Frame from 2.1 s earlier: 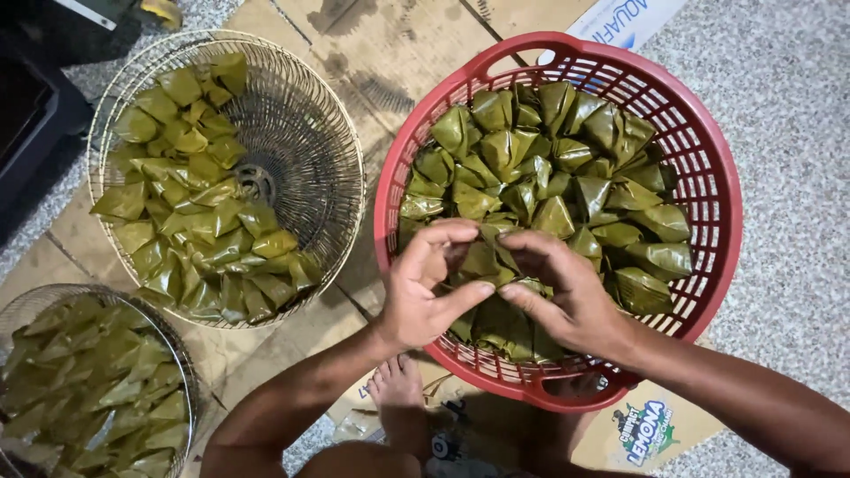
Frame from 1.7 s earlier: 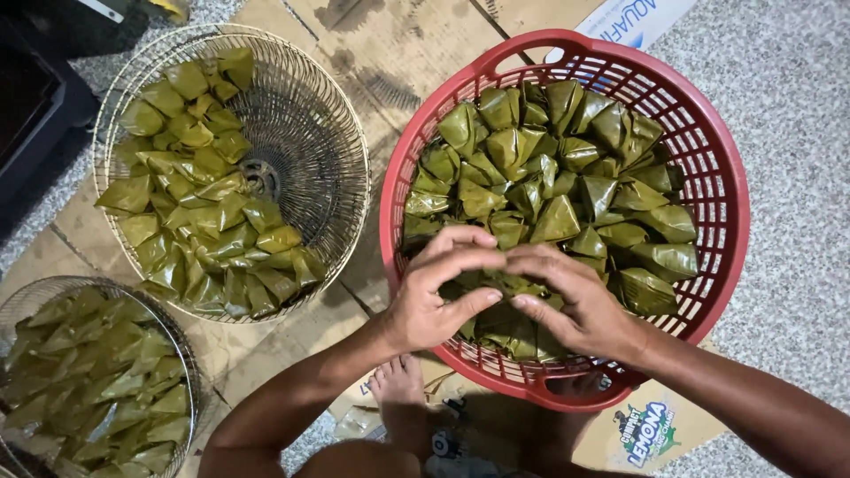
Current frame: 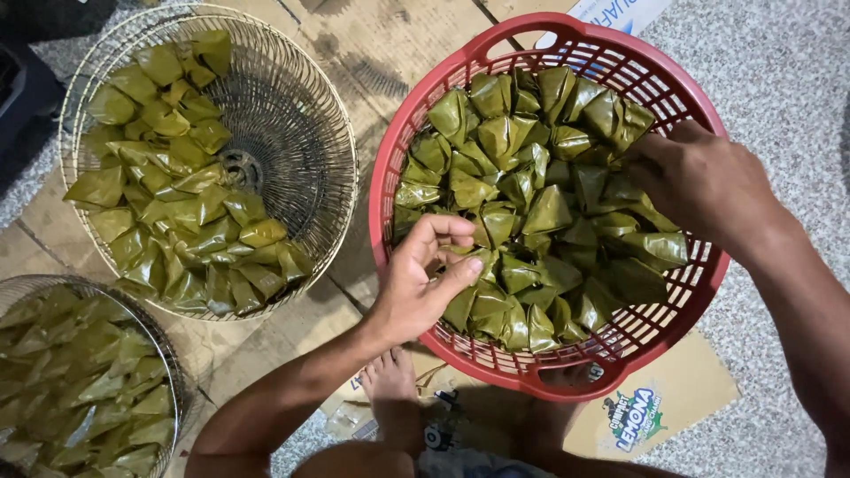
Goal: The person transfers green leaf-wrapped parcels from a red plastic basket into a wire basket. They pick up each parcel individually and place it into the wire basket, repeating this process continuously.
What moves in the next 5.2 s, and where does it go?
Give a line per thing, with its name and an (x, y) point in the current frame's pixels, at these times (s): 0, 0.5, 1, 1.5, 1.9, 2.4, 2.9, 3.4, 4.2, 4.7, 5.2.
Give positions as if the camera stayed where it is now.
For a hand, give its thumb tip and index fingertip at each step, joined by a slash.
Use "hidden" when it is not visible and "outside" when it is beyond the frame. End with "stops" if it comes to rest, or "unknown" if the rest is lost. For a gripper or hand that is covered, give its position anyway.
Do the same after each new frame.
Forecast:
green leaf-wrapped parcel: (212, 50) (212, 50) (212, 50) (206, 53) (442, 222) (510, 257) (500, 268) (518, 309) (580, 247) (601, 254) hidden
left hand: (476, 269)/(471, 233) (297, 169)/(287, 146) (237, 84)/(191, 44) (212, 74)/(201, 64) (427, 250)/(423, 214) (503, 293)/(500, 231) (497, 299)/(493, 288) (502, 330)/(507, 289) (393, 220)/(378, 191) (395, 216)/(382, 193) (267, 157)/(241, 141)
right hand: (630, 167)/(639, 156) (629, 167)/(644, 148) (627, 159)/(652, 146) (702, 145)/(721, 140) (507, 270)/(514, 185) (502, 283)/(508, 224) (498, 295)/(497, 271) (519, 340)/(520, 320) (580, 268)/(580, 254) (600, 264)/(591, 254) (590, 274)/(560, 250)

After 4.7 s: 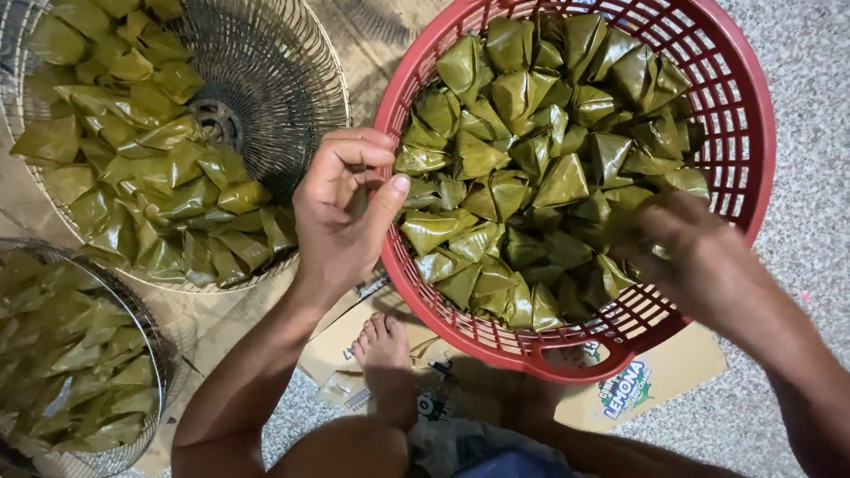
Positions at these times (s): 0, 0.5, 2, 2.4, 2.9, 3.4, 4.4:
yellow-green leaf-wrapped parcel: (243, 198) hidden (295, 169) (536, 269) (545, 250) (543, 236) (562, 230)
left hand: (402, 186)/(388, 159) (249, 111)/(214, 89) (259, 179)/(261, 150) (490, 273)/(515, 241) (547, 293)/(548, 222) (546, 271)/(542, 215) (561, 269)/(569, 200)
right hand: (621, 242)/(613, 230) (605, 249)/(575, 223) (631, 207)/(649, 202) (568, 339)/(561, 238) (566, 284)/(558, 233) (553, 269)/(561, 241) (570, 252)/(567, 223)

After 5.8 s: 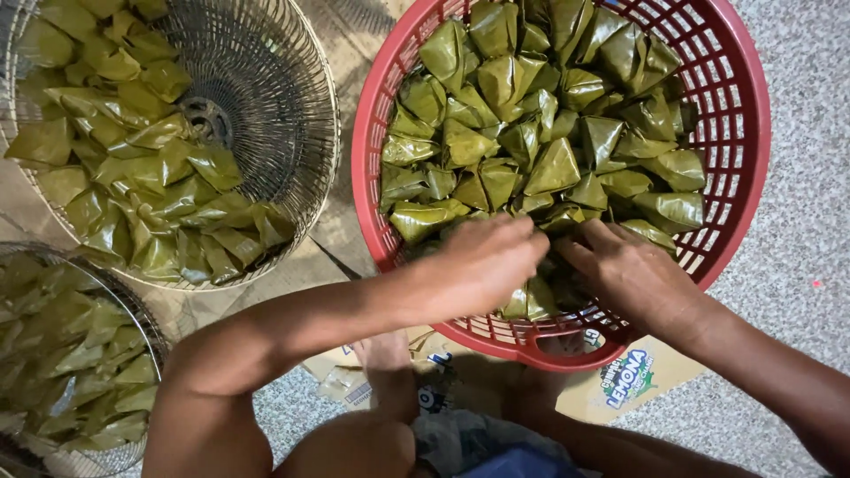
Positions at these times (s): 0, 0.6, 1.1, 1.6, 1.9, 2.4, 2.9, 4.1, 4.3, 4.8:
green leaf-wrapped parcel: (215, 166) (219, 181) (230, 132) (574, 224) (567, 222) (555, 247) (526, 234) hidden hidden hidden
left hand: (524, 267)/(534, 255) (220, 170)/(206, 147) (237, 151)/(210, 108) (546, 242)/(561, 195) (541, 242)/(559, 186) (467, 192)/(471, 152) (331, 146)/(324, 109) (279, 247)/(293, 213) (279, 252)/(290, 202) (266, 243)/(260, 235)
right hand: (590, 262)/(570, 243) (549, 260)/(524, 240) (586, 263)/(566, 247) (586, 253)/(567, 189) (580, 252)/(569, 205) (575, 268)/(542, 244) (557, 272)/(516, 253) (615, 204)/(611, 185) (618, 202)/(611, 186) (613, 217)/(601, 199)

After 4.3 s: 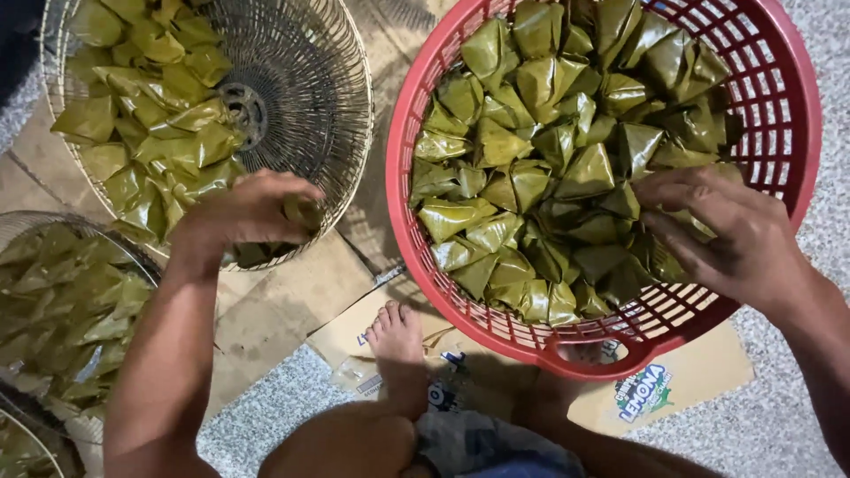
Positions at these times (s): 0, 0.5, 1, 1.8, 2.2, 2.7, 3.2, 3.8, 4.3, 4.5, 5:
green leaf-wrapped parcel: (301, 212) (298, 218) (464, 236) (529, 242) (519, 238) hidden hidden hidden hidden hidden hidden
green leaf-wrapped parcel: hidden hidden (274, 211) (274, 211) (274, 211) (274, 211) (287, 213) (313, 188) (503, 250) (535, 235) (573, 236)
left hand: (306, 242)/(320, 194) (294, 233)/(289, 225) (444, 259)/(466, 193) (451, 191)/(456, 158) (405, 166)/(400, 139) (243, 127)/(230, 103) (290, 225)/(285, 195) (325, 200)/(320, 175) (514, 307)/(501, 226) (537, 261)/(530, 201) (549, 256)/(558, 179)
right hand: (658, 218)/(652, 200) (650, 232)/(639, 213) (534, 297)/(536, 217) (583, 257)/(516, 239) (561, 261)/(509, 242) (539, 254)/(514, 206) (544, 268)/(516, 233) (586, 240)/(589, 200) (524, 263)/(522, 233) (543, 244)/(549, 202) (586, 265)/(568, 224)

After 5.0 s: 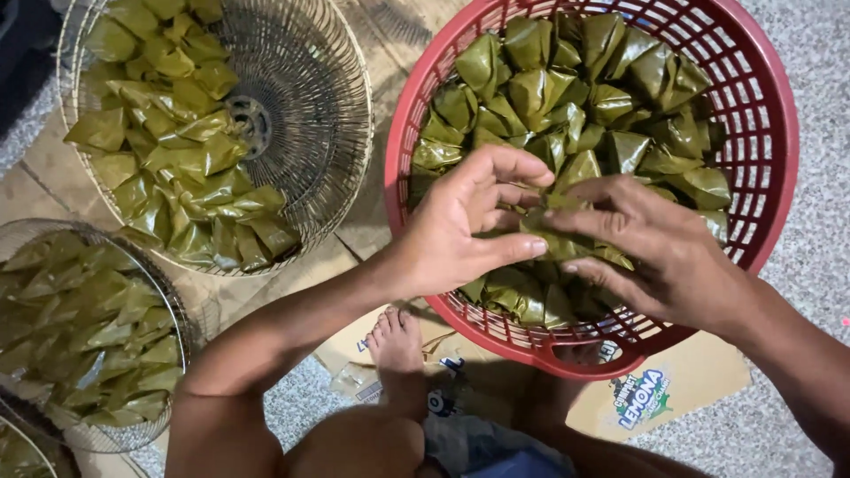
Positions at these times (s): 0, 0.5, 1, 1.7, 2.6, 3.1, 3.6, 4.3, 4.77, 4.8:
green leaf-wrapped parcel: (558, 232) (573, 219) (546, 232) hidden hidden hidden hidden hidden hidden hidden
green leaf-wrapped parcel: hidden hidden hidden hidden (261, 148) (526, 236) (544, 225) (585, 248) (565, 238) (565, 238)
left hand: (533, 249)/(539, 175) (412, 183)/(399, 135) (408, 180)/(395, 139) (233, 150)/(223, 127) (274, 163)/(251, 138) (514, 261)/(515, 214) (545, 224)/(535, 210) (455, 180)/(451, 153) (291, 109)/(277, 89) (269, 100)/(254, 80)
right hand: (571, 260)/(552, 220) (593, 246)/(562, 221) (561, 255)/(535, 206) (557, 236)/(530, 206) (573, 242)/(568, 204) (521, 259)/(525, 203) (543, 245)/(546, 209) (623, 293)/(580, 263) (593, 282)/(565, 242) (590, 282)/(564, 239)

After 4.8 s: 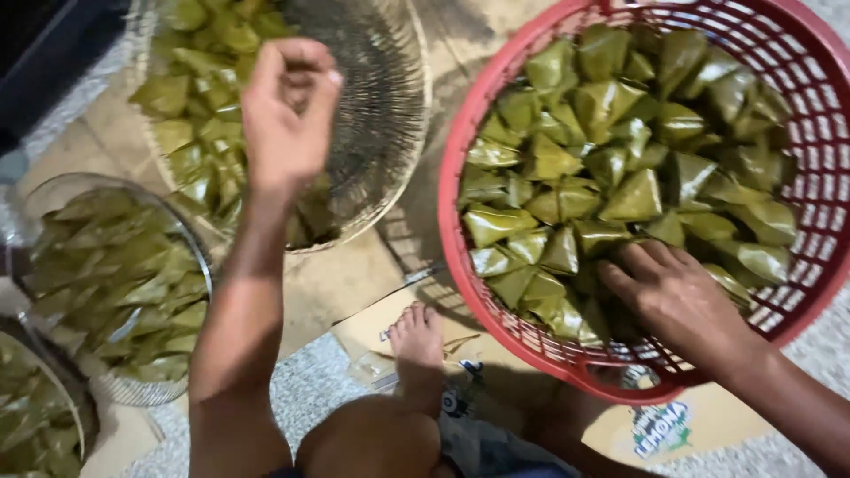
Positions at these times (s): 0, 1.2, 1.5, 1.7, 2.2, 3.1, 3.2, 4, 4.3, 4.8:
green leaf-wrapped parcel: hidden (443, 170) (565, 247) (609, 235) (670, 255) (617, 219) (587, 223) (535, 221) hidden hidden
left hand: (333, 81)/(322, 60) (432, 196)/(428, 148) (535, 270)/(546, 223) (578, 259)/(593, 194) (628, 261)/(687, 221) (581, 231)/(612, 152) (536, 197)/(542, 116) (375, 143)/(354, 91) (253, 100)/(251, 74) (269, 136)/(258, 106)
right hand: (627, 306)/(606, 259) (592, 283)/(590, 229) (580, 305)/(599, 221) (613, 278)/(650, 192) (689, 261)/(683, 229) (621, 240)/(624, 213) (601, 237)/(588, 215) (542, 249)/(533, 217) (571, 248)/(533, 219) (581, 243)/(572, 200)

